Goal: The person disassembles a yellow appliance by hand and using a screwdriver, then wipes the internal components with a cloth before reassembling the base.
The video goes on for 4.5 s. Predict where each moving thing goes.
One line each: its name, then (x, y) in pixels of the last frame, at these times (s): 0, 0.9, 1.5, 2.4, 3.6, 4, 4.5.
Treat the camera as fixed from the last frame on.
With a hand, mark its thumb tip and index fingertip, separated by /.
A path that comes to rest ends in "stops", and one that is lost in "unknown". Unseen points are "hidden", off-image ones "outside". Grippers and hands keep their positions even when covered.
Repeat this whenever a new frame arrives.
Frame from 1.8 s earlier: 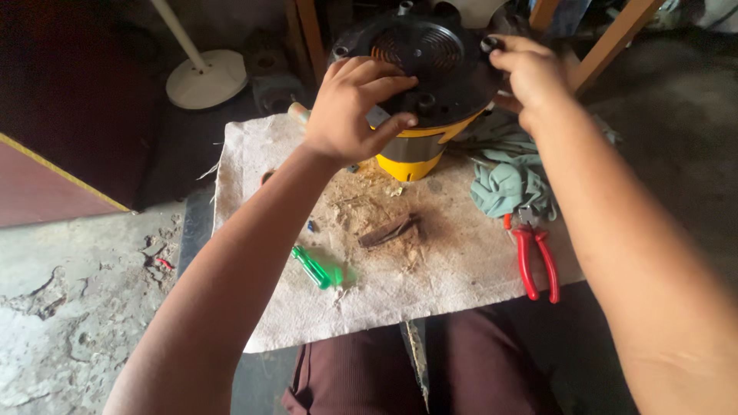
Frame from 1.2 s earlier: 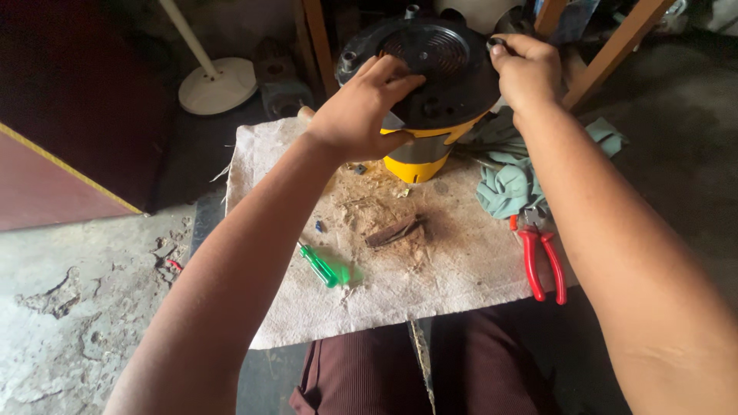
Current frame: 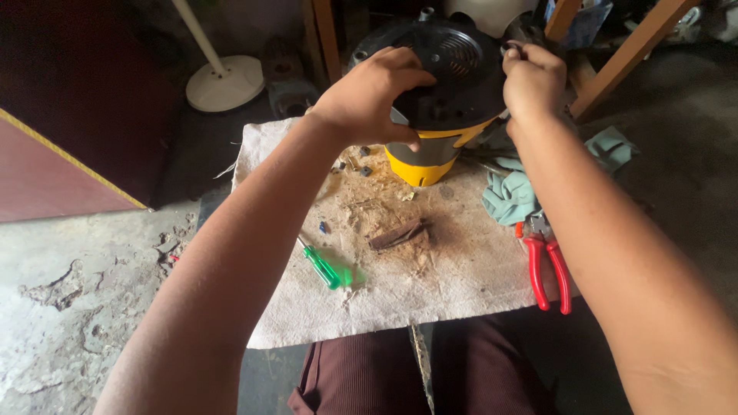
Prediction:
yellow appliance housing with grey band: (424, 150) (424, 153) (445, 150) (425, 152) stops
left hand: (411, 148)/(432, 78) (418, 152)/(427, 83) (461, 130)/(437, 72) (390, 124)/(378, 49) (423, 125)/(365, 70) (412, 124)/(350, 57) (415, 125)/(355, 57)
right hand: (508, 47)/(505, 41) (501, 52)/(502, 46) (481, 55)/(507, 43) (488, 45)/(491, 42) (476, 60)/(509, 43) (481, 57)/(510, 39) (445, 33)/(455, 23)

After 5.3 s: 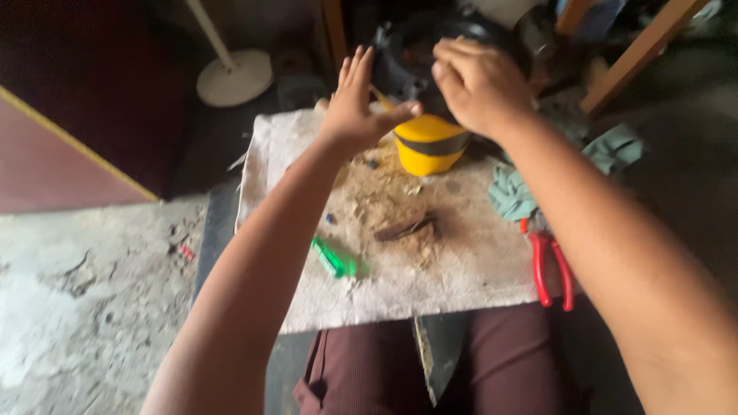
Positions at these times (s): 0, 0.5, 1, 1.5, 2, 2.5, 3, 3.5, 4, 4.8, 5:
black vented base cover: (441, 71) (440, 64) (442, 78) (458, 73) (466, 76) (462, 77) (457, 77) (462, 79) (460, 78) (454, 73) (450, 76)
yellow appliance housing with grey band: (431, 141) (430, 140) (428, 156) (443, 153) (444, 156) (441, 156) (442, 155) (442, 155) (439, 155) (441, 158) (447, 161)
left hand: (416, 114)/(365, 48) (376, 82)/(368, 75) (364, 68)/(371, 84) (396, 117)/(375, 46) (419, 150)/(441, 75) (407, 130)/(453, 74) (400, 121)/(443, 78) (405, 121)/(445, 75) (407, 133)/(444, 79) (454, 149)/(456, 75) (484, 144)/(474, 70)
right hand: (441, 63)/(444, 44) (516, 26)/(522, 52) (488, 57)/(518, 40) (530, 65)/(545, 48) (495, 85)/(525, 45) (499, 77)/(527, 44) (492, 86)/(525, 48) (500, 82)/(525, 49) (500, 85)/(524, 50) (473, 143)/(470, 86) (488, 135)/(486, 85)

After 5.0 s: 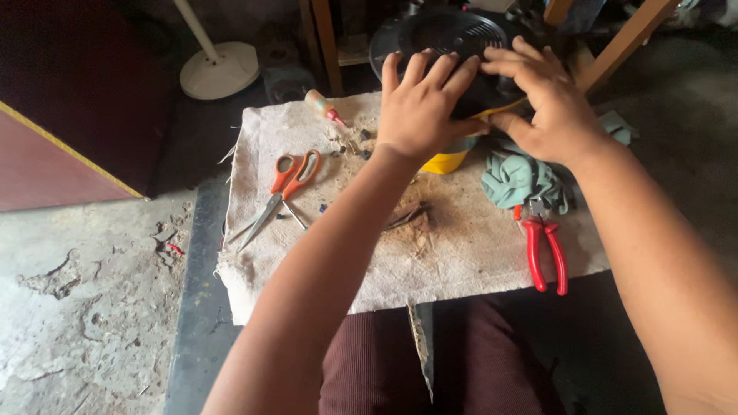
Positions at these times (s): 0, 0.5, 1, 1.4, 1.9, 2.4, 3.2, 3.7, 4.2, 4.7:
yellow appliance housing with grey band: (447, 148) (440, 137) (437, 141) (436, 143) (438, 146) (442, 136) (456, 127) (441, 138) (439, 134) (436, 131)
left hand: (484, 130)/(474, 54) (400, 112)/(425, 43) (417, 122)/(426, 39) (417, 122)/(434, 45) (424, 131)/(437, 59) (424, 136)/(437, 64) (431, 126)/(459, 59) (441, 121)/(454, 69) (436, 109)/(453, 67) (424, 91)/(431, 43)
right hand: (488, 121)/(486, 69) (474, 124)/(488, 65) (474, 124)/(468, 65) (457, 134)/(462, 54) (455, 136)/(450, 65) (453, 136)/(449, 71) (464, 94)/(477, 67) (489, 67)/(491, 64) outside outside/(505, 4)

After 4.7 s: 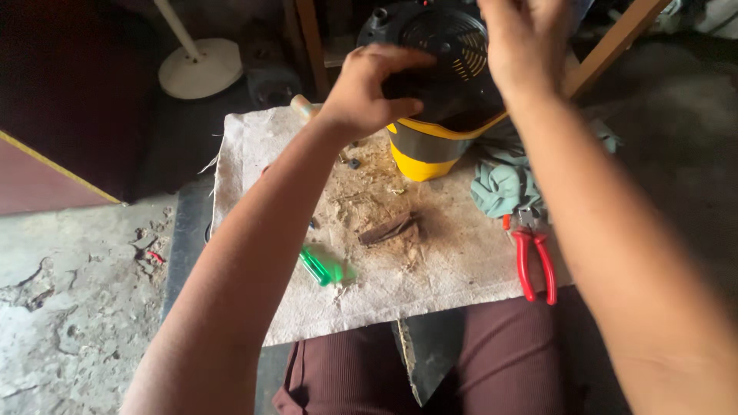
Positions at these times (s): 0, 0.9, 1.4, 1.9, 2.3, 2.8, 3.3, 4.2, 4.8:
black vented base cover: (443, 60) (485, 18) (464, 38) (454, 71) (466, 72) (454, 73) (452, 65) (447, 74) (446, 76)
yellow appliance housing with grey band: (427, 145) (437, 130) (437, 130) (437, 130) (432, 149) (433, 153) (432, 156) (423, 165) (430, 155)
left hand: (415, 100)/(422, 51) outside (387, 23)/(397, 34) (400, 64)/(373, 65) (430, 139)/(452, 67) (416, 142)/(439, 69) (440, 145)/(436, 68) (458, 136)/(430, 75) (455, 136)/(433, 75)
right hand: outside/(498, 14) outside (530, 6)/outside (506, 34)/(514, 28) (533, 36)/(527, 24) (502, 35)/(519, 34) (509, 30)/(512, 19) (509, 38)/(511, 29) (514, 46)/(516, 30)

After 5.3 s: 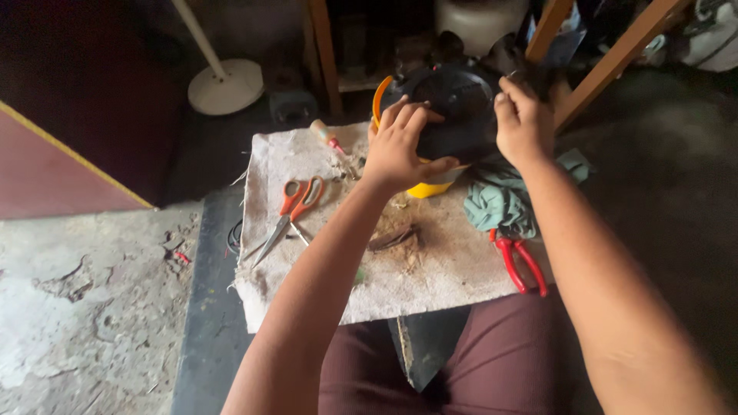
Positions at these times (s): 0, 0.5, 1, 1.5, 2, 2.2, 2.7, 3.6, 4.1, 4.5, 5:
left hand: (453, 166)/(437, 115) (453, 168)/(440, 115) (412, 120)/(390, 84) (398, 117)/(376, 88) (412, 125)/(380, 90) (415, 126)/(384, 88) (439, 149)/(428, 111) (409, 149)/(425, 109) (412, 169)/(430, 108) (421, 173)/(446, 111) (428, 172)/(443, 120)
right hand: (501, 92)/(503, 78) (501, 96)/(499, 83) (494, 94)/(500, 80) (495, 91)/(501, 76) (495, 88)/(501, 74) (497, 91)/(504, 87) (497, 90)/(502, 86) (492, 136)/(509, 99) (501, 142)/(500, 121) (494, 156)/(496, 124) (481, 161)/(502, 121)

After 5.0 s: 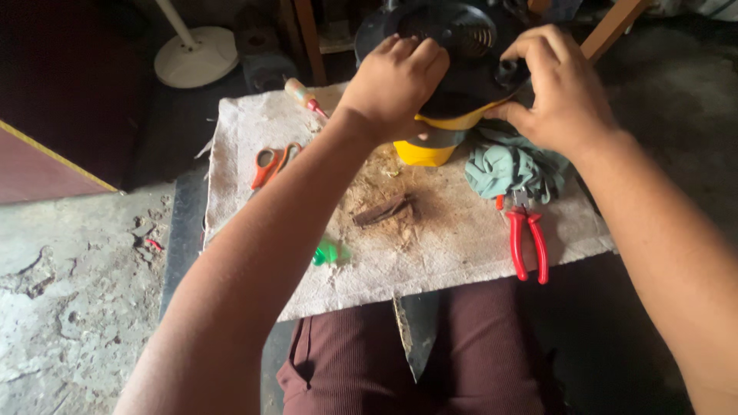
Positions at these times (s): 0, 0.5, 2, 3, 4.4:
black vented base cover: (445, 55) (446, 57) (421, 37) stops
yellow appliance housing with grey band: (431, 138) (432, 140) (401, 122) (410, 121) (414, 112)
left hand: (423, 130)/(440, 61) (421, 129)/(443, 55) (377, 90)/(393, 25) (378, 110)/(407, 38) (398, 101)/(414, 38)
right hand: (487, 113)/(514, 59) (484, 115)/(494, 70) (428, 110)/(412, 77) (462, 97)/(477, 62) (468, 85)/(465, 56)

